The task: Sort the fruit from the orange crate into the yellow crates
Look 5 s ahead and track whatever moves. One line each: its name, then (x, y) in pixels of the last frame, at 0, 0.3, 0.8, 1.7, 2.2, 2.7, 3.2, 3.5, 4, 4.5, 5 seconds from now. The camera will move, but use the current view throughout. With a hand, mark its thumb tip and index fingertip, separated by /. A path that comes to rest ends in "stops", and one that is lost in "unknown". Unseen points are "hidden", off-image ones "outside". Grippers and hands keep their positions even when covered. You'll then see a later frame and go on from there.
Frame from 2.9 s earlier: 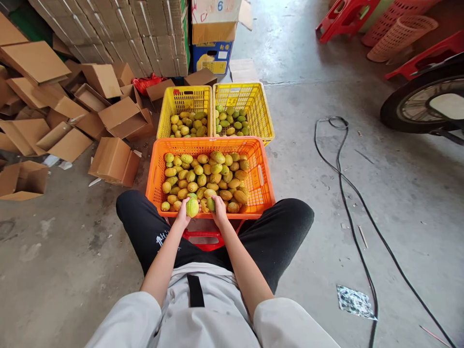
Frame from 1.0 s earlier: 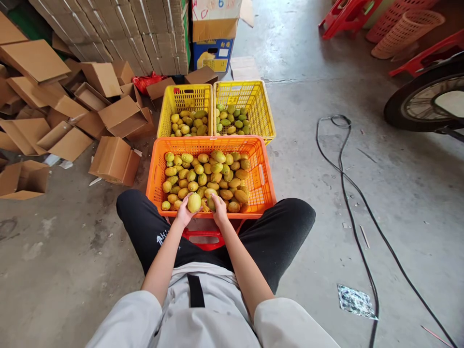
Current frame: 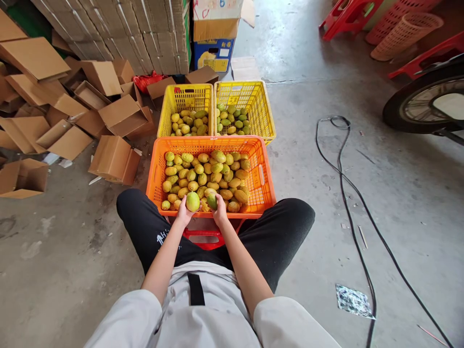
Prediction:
yellow-green fruit: (193, 202) (191, 201) (192, 202) (192, 202) (183, 133) (190, 100) hidden hidden hidden hidden hidden
left hand: (187, 193)/(193, 194) (195, 195)/(190, 195) (188, 195)/(196, 195) (187, 195)/(194, 194) (171, 130)/(179, 128) (198, 197)/(195, 199) (199, 206)/(198, 206) (199, 206)/(198, 203) (197, 205)/(193, 197) (196, 199)/(195, 194) (203, 196)/(207, 191)
right hand: (215, 193)/(212, 194) (206, 197)/(213, 193) (217, 193)/(211, 196) (216, 180)/(214, 183) (211, 206)/(212, 211) (211, 207)/(212, 212) (216, 190)/(216, 192) (221, 162)/(223, 151) (219, 180)/(221, 182) (219, 204)/(219, 200) (222, 210)/(220, 202)

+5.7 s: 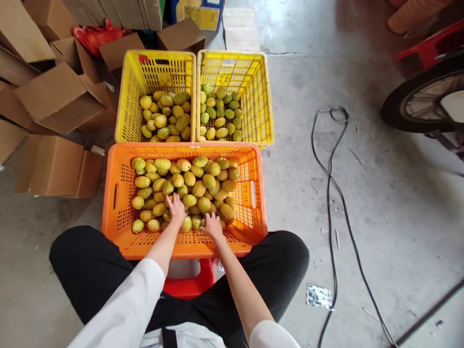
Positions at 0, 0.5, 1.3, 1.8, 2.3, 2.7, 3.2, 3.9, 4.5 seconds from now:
large wrinkled yellow fruit: hidden hidden (172, 234) (151, 263) (153, 253) (157, 258) (157, 255) (154, 257) (164, 257)
pale green oval fruit: hidden hidden (200, 227) (207, 255) (204, 252) (208, 246) (197, 260) (201, 258) (196, 263)
left hand: (187, 211)/(181, 200) (189, 215)/(183, 203) (175, 240)/(171, 222) (149, 265)/(153, 247) (147, 248)/(153, 239) (150, 252)/(158, 241) (146, 243)/(158, 237) (149, 249)/(158, 240) (156, 247)/(164, 238)
right hand: (203, 228)/(204, 218) (203, 226)/(204, 218) (201, 224)/(200, 217) (216, 248)/(205, 244) (207, 245)/(201, 239) (215, 238)/(205, 235) (198, 253)/(198, 241) (206, 248)/(202, 242) (199, 255)/(196, 246)

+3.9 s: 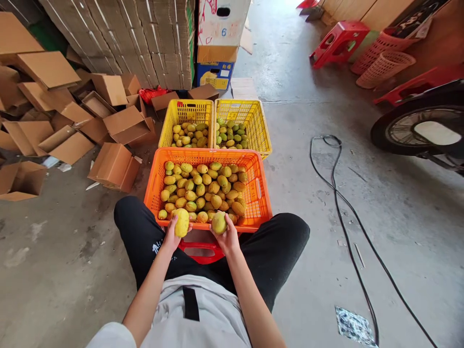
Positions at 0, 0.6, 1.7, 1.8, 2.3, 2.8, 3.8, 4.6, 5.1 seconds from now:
left hand: (179, 214)/(184, 213) (184, 215)/(189, 211) (177, 211)/(184, 210) (177, 212)/(186, 211) (187, 215)/(191, 216) (180, 215)/(188, 217) (184, 214)/(190, 213) (189, 217)/(185, 214) (181, 214)/(186, 215)
right hand: (224, 213)/(220, 212) (218, 214)/(215, 214) (218, 214)/(214, 213) (219, 213)/(215, 213) (220, 215)/(214, 212) (219, 213)/(213, 213) (218, 217)/(214, 213) (214, 216)/(213, 212) (219, 216)/(216, 212)

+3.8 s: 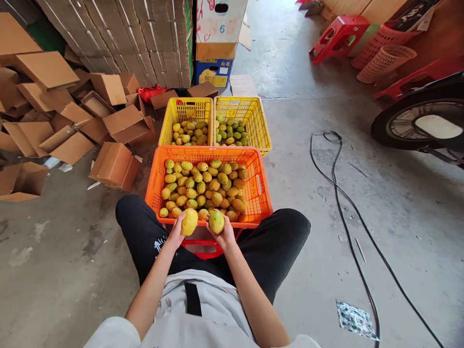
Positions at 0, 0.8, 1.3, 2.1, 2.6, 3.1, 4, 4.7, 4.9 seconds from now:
right hand: (219, 214)/(215, 210) (214, 213)/(213, 209) (219, 213)/(216, 209) (220, 211)/(213, 211) (217, 214)/(212, 211) (211, 211)/(211, 213) (215, 216)/(209, 215) (208, 215)/(209, 214) (211, 213)/(206, 216)

